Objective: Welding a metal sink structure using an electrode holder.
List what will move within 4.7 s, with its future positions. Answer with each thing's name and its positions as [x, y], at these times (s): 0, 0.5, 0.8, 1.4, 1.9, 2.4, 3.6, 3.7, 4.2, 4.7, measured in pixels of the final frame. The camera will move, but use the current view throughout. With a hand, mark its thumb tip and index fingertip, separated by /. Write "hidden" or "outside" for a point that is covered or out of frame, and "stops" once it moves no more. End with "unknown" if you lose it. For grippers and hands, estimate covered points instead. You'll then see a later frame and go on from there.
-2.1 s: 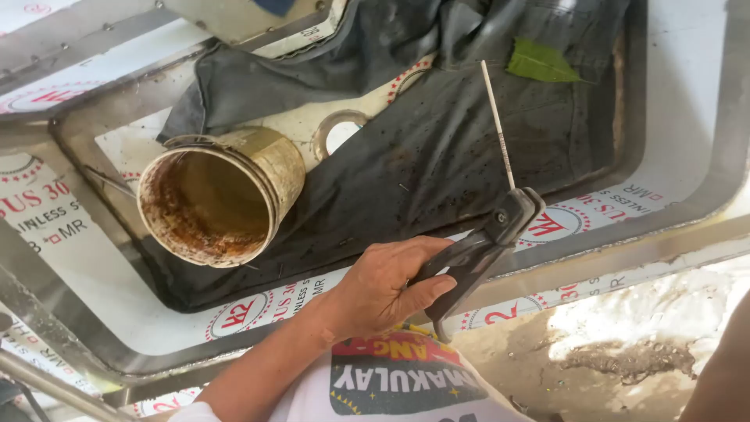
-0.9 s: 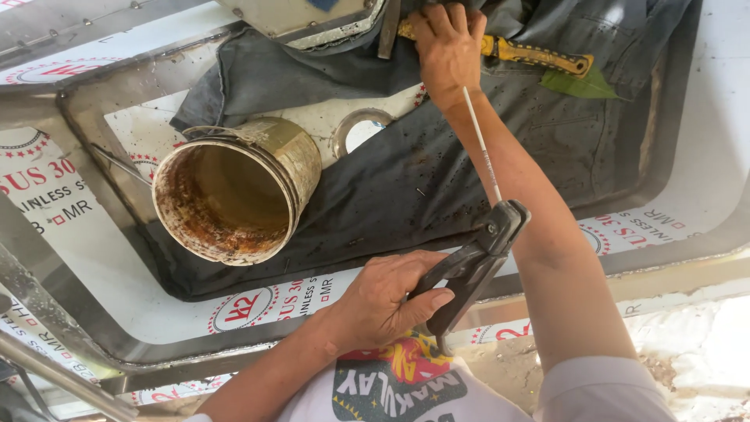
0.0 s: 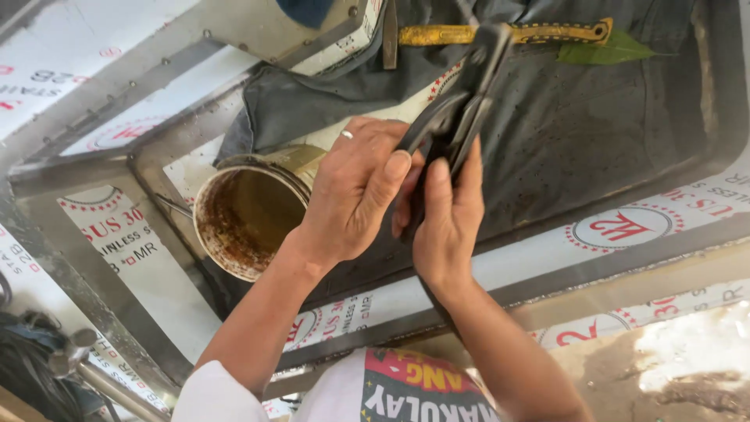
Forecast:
black electrode holder with welding rod: [457, 120] [428, 109] [423, 112] [423, 99] [426, 105] [428, 108] [424, 98] [423, 98] [427, 101] [427, 104]
left hand: [403, 161]/[412, 156] [360, 153]/[385, 132] [357, 151]/[380, 133] [361, 143]/[379, 117] [337, 145]/[342, 129] [325, 257]/[319, 301] [355, 145]/[378, 126] [355, 146]/[378, 126] [358, 154]/[377, 135] [355, 157]/[374, 136]
right hand: [446, 166]/[462, 121] [409, 148]/[418, 118] [406, 146]/[409, 128] [407, 130]/[406, 111] [408, 134]/[407, 119] [413, 141]/[409, 127] [407, 134]/[405, 122] stops

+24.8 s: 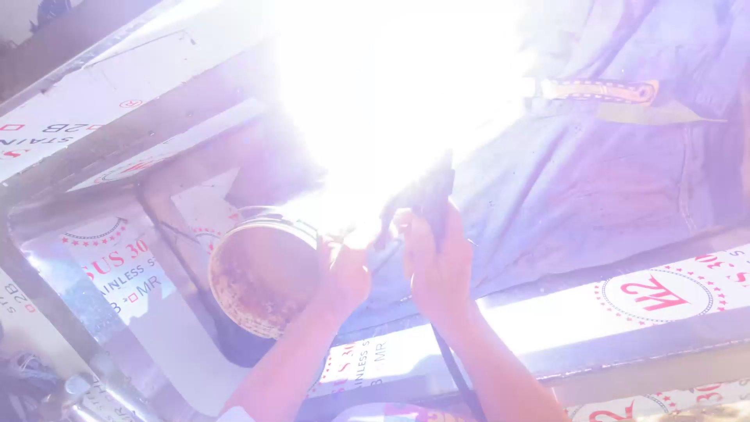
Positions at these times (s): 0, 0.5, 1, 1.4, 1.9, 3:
black electrode holder with welding rod: [435, 185] [434, 185] [434, 186] [446, 189] [571, 193] [610, 186]
dark blue cloth: [361, 36] [361, 36] [361, 36] [361, 36] [464, 13] [341, 55]
left hand: [373, 225]/[395, 214] [373, 225]/[396, 220] [373, 228]/[392, 220] [378, 228]/[402, 217] [387, 36]/outside [233, 91]/[232, 60]
right hand: [420, 219]/[414, 206] [422, 220]/[416, 203] [423, 219]/[416, 204] [433, 226]/[430, 201] [547, 227]/[527, 225] [586, 221]/[553, 221]

